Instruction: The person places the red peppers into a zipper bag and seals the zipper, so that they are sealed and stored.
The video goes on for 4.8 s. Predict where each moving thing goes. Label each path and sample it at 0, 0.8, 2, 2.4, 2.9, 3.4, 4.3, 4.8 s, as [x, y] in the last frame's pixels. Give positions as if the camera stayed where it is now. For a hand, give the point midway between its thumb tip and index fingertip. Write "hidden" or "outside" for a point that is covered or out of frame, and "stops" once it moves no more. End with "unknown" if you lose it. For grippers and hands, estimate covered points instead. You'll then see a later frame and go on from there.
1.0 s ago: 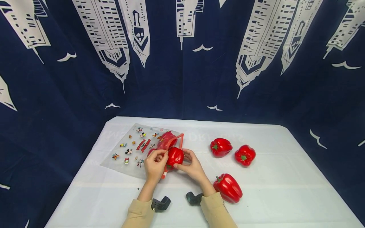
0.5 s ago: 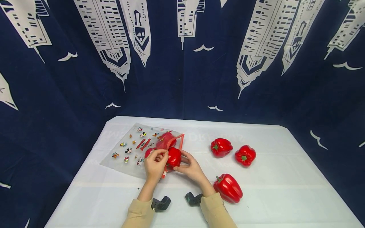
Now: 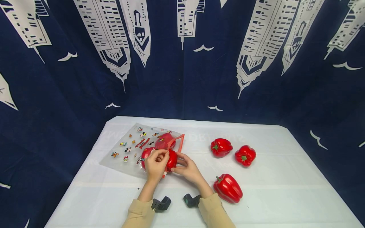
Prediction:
right hand: [178, 161] [175, 162] [178, 162] [190, 151] [214, 136] [230, 131] [226, 138] [226, 142]

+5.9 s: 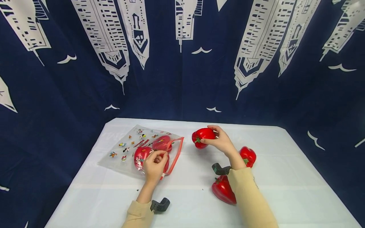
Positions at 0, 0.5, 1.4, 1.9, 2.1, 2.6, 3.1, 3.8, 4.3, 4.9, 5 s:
red bell pepper: [204, 137] [189, 144] [179, 155] [179, 155] [178, 155] [177, 156] [177, 156] [176, 154] [175, 151] stops
right hand: [209, 134] [194, 140] [184, 152] [185, 153] [185, 153] [184, 154] [184, 155] [183, 153] [182, 149] stops

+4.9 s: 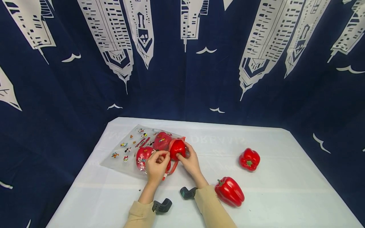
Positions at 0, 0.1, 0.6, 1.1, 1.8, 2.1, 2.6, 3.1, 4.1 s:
red bell pepper: [178, 150] [178, 150] [177, 148] [174, 146] [170, 145] stops
right hand: [184, 148] [184, 147] [183, 147] [183, 149] [181, 152] [180, 152] [186, 148] [198, 138] [236, 154]

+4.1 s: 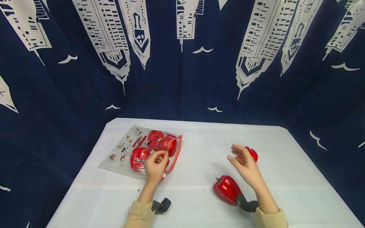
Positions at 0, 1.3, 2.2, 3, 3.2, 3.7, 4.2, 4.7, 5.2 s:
large red bell pepper: [228, 190] [228, 190] [223, 182] [205, 166] [199, 163] [187, 161] [181, 161] [177, 161] [177, 161]
right hand: [234, 152] [227, 177] [227, 167] [211, 153] [207, 151] [197, 151] [193, 152] [190, 154] [190, 153]

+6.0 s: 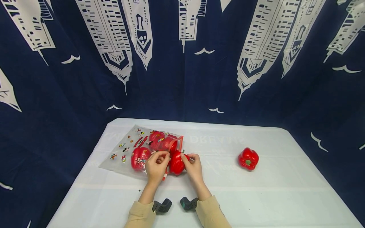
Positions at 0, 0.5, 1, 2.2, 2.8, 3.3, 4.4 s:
large red bell pepper: [178, 162] [178, 162] [176, 162] [172, 161] stops
red bell pepper: [141, 159] [141, 159] [140, 158] [134, 156] [132, 155] [131, 155] [130, 154]
right hand: [189, 156] [187, 157] [185, 158] [178, 159] [176, 159] [175, 160] [182, 158]

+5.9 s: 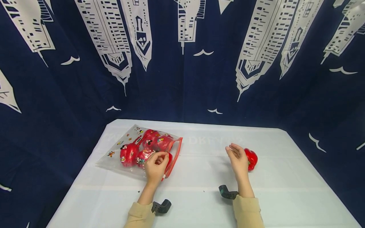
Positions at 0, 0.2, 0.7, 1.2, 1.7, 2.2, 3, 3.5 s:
red bell pepper: [249, 160] [249, 160] [249, 160] [248, 160] [249, 161] [246, 160] [230, 155] [215, 155]
right hand: [233, 145] [239, 145] [257, 147] [263, 152] [263, 154] [256, 156] [239, 153] [223, 153]

